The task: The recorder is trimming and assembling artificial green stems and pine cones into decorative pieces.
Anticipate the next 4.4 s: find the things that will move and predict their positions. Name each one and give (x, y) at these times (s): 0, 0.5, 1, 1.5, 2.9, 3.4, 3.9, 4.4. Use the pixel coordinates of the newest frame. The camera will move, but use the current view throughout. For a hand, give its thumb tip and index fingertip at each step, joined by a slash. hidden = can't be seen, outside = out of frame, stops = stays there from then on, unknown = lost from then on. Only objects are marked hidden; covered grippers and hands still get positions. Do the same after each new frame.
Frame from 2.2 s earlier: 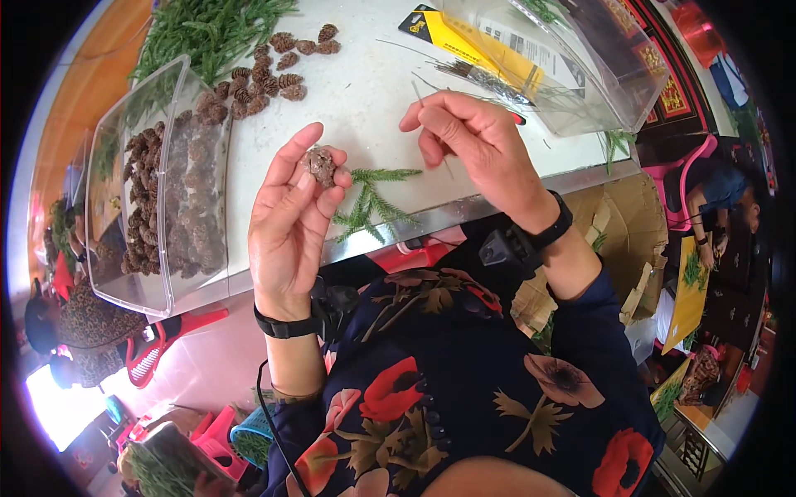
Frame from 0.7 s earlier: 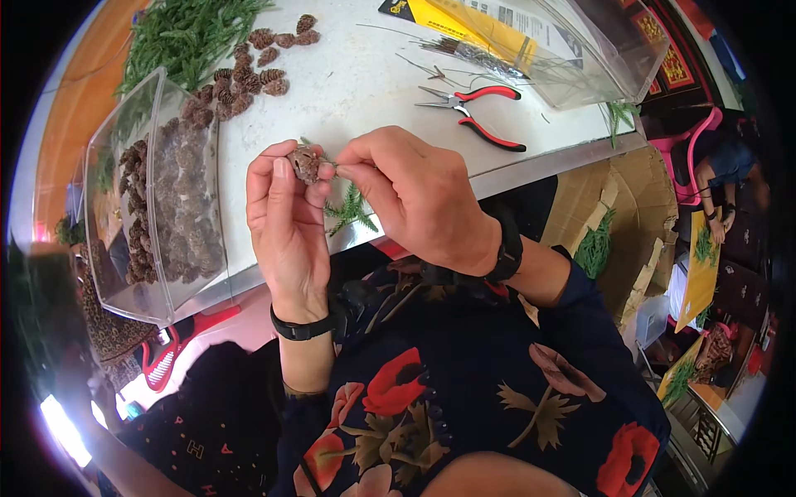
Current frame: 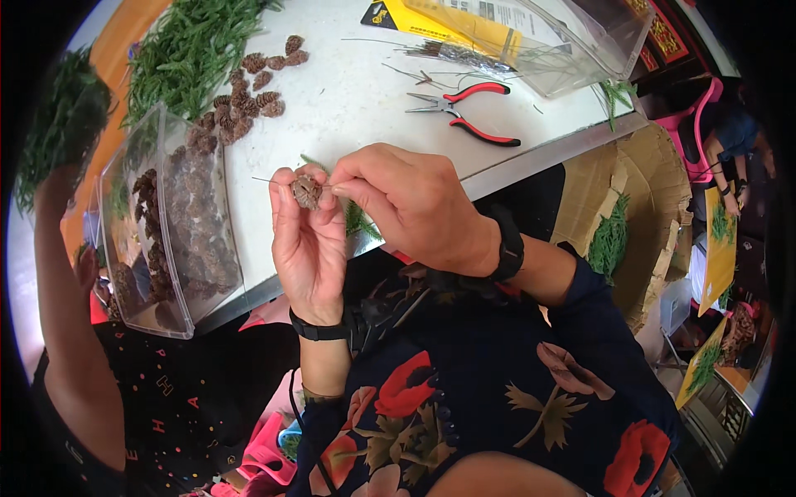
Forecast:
small brown pine cone: (306, 191) (338, 198) (349, 203) (342, 204) hidden hidden hidden hidden
thin metal wire: (298, 185) (315, 189) (361, 169) (335, 166) (365, 184) hidden hidden hidden
left hand: (278, 193)/(285, 177) (305, 192)/(318, 180) (323, 195)/(329, 188) (327, 195)/(321, 179) (359, 186)/(369, 201) (372, 210)/(383, 219) (397, 222)/(413, 221) (383, 202)/(376, 191)
right hand: (349, 190)/(344, 183) (366, 171)/(367, 164) (368, 128)/(371, 120) (359, 136)/(358, 142) (389, 165)/(371, 159) (417, 204)/(375, 199) (430, 213)/(391, 200) (411, 199)/(391, 187)

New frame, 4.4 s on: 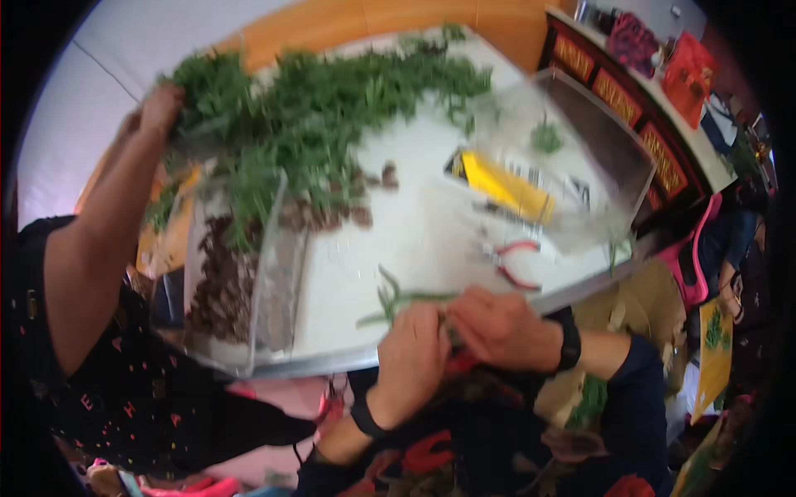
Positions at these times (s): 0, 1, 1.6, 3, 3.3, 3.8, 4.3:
small brown pine cone: hidden (386, 300) hidden (488, 299) (494, 308) (476, 337) (443, 329)
thin metal wire: hidden (397, 287) hidden (495, 274) (497, 282) hidden hidden
green artificial fir sprig: (397, 299) (397, 299) (397, 299) (397, 299) (397, 299) (425, 280) (438, 290)
left hand: (445, 320)/(442, 311) (399, 299)/(402, 294) (415, 312)/(422, 313) (370, 189)/(364, 188) (389, 280)/(387, 269) (393, 283)/(387, 288) (399, 288)/(393, 296)
right hand: (465, 321)/(456, 310) (434, 288)/(420, 252) (431, 313)/(420, 302) (500, 278)/(487, 286) (504, 288)/(493, 296) (484, 315)/(472, 322) (453, 310)/(441, 318)

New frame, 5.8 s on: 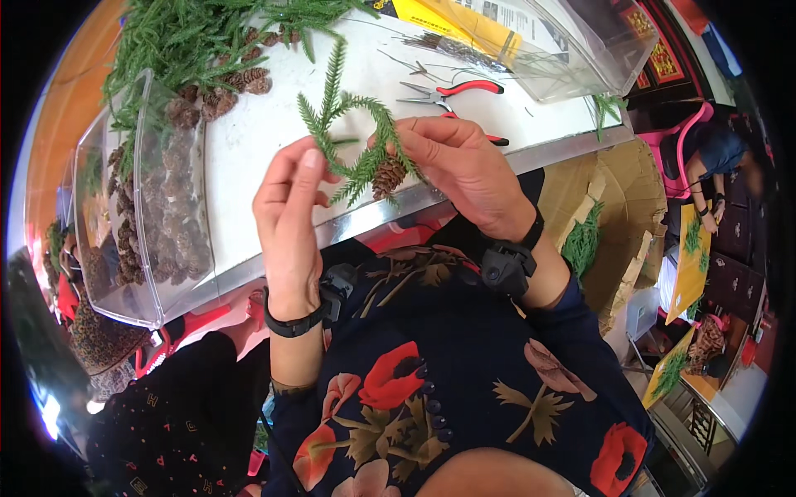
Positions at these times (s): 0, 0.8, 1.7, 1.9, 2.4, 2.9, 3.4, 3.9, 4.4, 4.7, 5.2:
small brown pine cone: (388, 176) (395, 171) (370, 182) (368, 181) (374, 178) (378, 179) (403, 202) (396, 192) (408, 175) (417, 110) (321, 206)
green artificial fir sprig: (348, 134) (349, 142) (333, 149) (343, 158) (345, 160) (338, 158) (327, 151) (354, 173) (366, 193) (321, 161) (278, 166)
left hand: (306, 149)/(310, 133) (322, 146)/(318, 100) (319, 153)/(311, 127) (323, 160)/(317, 135) (330, 163)/(325, 151) (308, 156)/(306, 144) (278, 152)/(279, 141) (334, 180)/(324, 141) (328, 175)/(314, 155) (277, 171)/(264, 153) (263, 192)/(230, 169)
right hand: (405, 135)/(381, 143) (398, 141)/(388, 149) (376, 154)/(371, 153) (370, 162)/(365, 164) (376, 153)/(375, 160) (380, 152)/(376, 161) (416, 180)/(408, 182) (395, 158)/(384, 174) (392, 144)/(377, 171) (425, 82)/(404, 95) (319, 179)/(323, 177)

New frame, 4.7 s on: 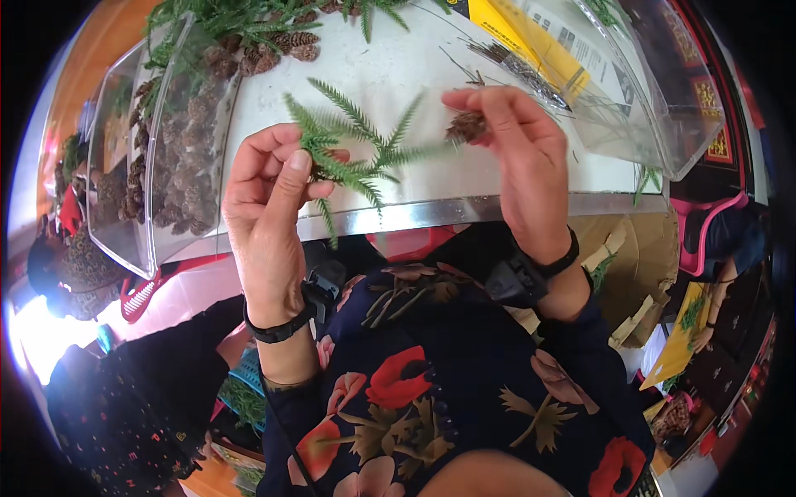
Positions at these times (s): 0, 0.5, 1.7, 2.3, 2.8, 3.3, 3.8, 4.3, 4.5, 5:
small brown pine cone: (466, 127) (340, 202) hidden hidden (350, 179) (360, 172) (376, 180) (387, 229) (384, 228) (375, 226)
thin metal wire: hidden (328, 173) (333, 148) (336, 150) (344, 149) (352, 149) (359, 148) (376, 190) (373, 189) (365, 189)
green artificial fir sprig: (352, 152) (303, 145) (328, 134) (337, 136) (347, 142) (365, 151) (372, 174) (392, 229) (404, 239) (403, 244)
left hand: (303, 152)/(294, 129) (283, 169)/(255, 135) (288, 149)/(295, 130) (304, 157)/(310, 143) (308, 160)/(320, 148) (338, 171)/(344, 158) (361, 175)/(362, 163) (379, 199)/(386, 192) (382, 208)/(389, 205) (393, 236)/(392, 226)
right hand: (484, 100)/(457, 106) (345, 174)/(349, 173) (352, 161)/(354, 153) (350, 170)/(350, 159) (353, 184)/(355, 164) (365, 189)/(366, 170) (384, 167)/(389, 160) (395, 183)/(385, 177) (397, 211)/(382, 205) (402, 224)/(404, 215)

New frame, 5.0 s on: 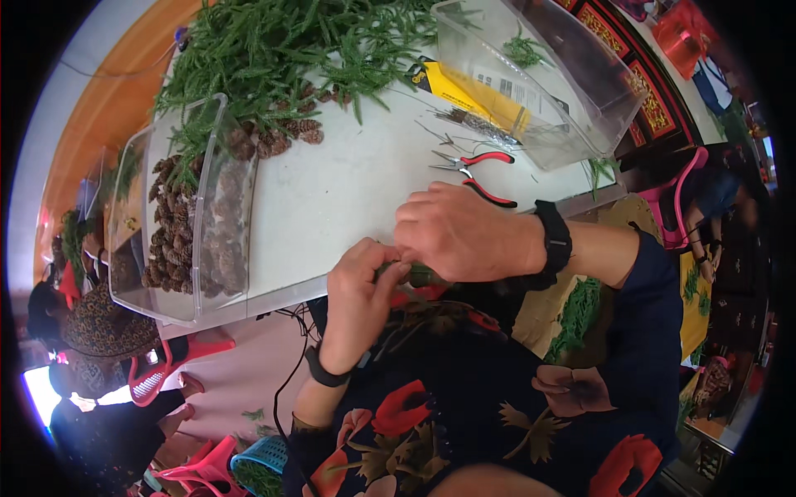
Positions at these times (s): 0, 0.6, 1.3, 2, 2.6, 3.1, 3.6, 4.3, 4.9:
small brown pine cone: (394, 258) (386, 259) (381, 282) (377, 302) (370, 285) (369, 273) (371, 285) (373, 275) hidden
thin metal wire: (381, 230) (374, 232) (372, 247) (374, 260) (369, 242) (349, 231) (359, 233) (373, 235) (368, 229)
green artificial fir sprig: (417, 273) (399, 253) (407, 283) (406, 315) (394, 291) (387, 261) (405, 292) (403, 278) (386, 258)
red and black needle-nose pliers: (473, 170) (468, 165) (453, 207) (419, 241) (415, 227) (411, 234) (416, 227) (423, 220) (424, 202)
left hand: (407, 270)/(404, 262) (376, 241)/(381, 241) (368, 254)/(376, 257) (367, 282)/(367, 289) (363, 252)/(370, 254) (361, 247)/(368, 245) (361, 249)/(372, 255) (372, 246)/(381, 241) (368, 240)/(371, 229)
right hand: (413, 256)/(413, 249) (484, 191)/(475, 154) (478, 221)/(452, 204) (443, 246)/(414, 235) (441, 224)/(410, 208) (435, 253)/(418, 231) (428, 227)/(404, 211) (436, 237)/(420, 211) (434, 219)/(432, 199)

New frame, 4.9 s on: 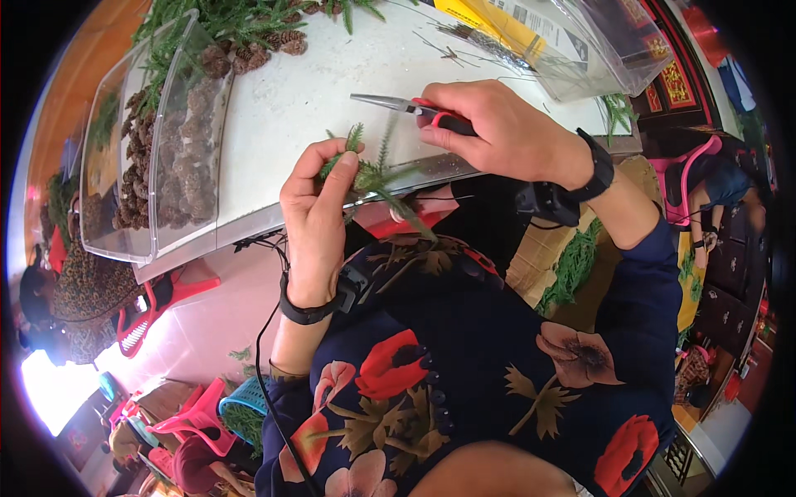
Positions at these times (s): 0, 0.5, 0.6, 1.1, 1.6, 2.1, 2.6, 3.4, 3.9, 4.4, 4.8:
thin metal wire: (351, 143) (347, 137) (348, 138) (349, 134) (350, 130) (351, 125) (357, 120) hidden hidden hidden hidden
green artificial fir sprig: (371, 178) (369, 167) (369, 168) (371, 169) (371, 175) (381, 174) (388, 162) (381, 160) (398, 186) stops
red and black needle-nose pliers: (420, 111) (414, 153) (415, 154) (414, 154) (410, 155) (410, 147) (414, 138) (417, 128) (423, 142) stops
left hand: (350, 156)/(354, 144) (351, 154)/(349, 141) (351, 153)/(346, 141) (357, 157)/(353, 146) (349, 145)/(350, 146) (352, 137)/(361, 142) (360, 138)/(369, 135) (365, 149)/(358, 138) (374, 163)/(384, 150) (374, 159)/(375, 147) (374, 156)/(373, 146)
right hand: (431, 136)/(430, 114) (425, 181)/(435, 162) (425, 181)/(435, 162) (422, 184)/(433, 166) (417, 183)/(429, 162) (418, 177)/(430, 153) (426, 166)/(438, 145) (442, 150)/(432, 122) (443, 167)/(434, 145) (437, 174)/(434, 155) (435, 170)/(431, 144)

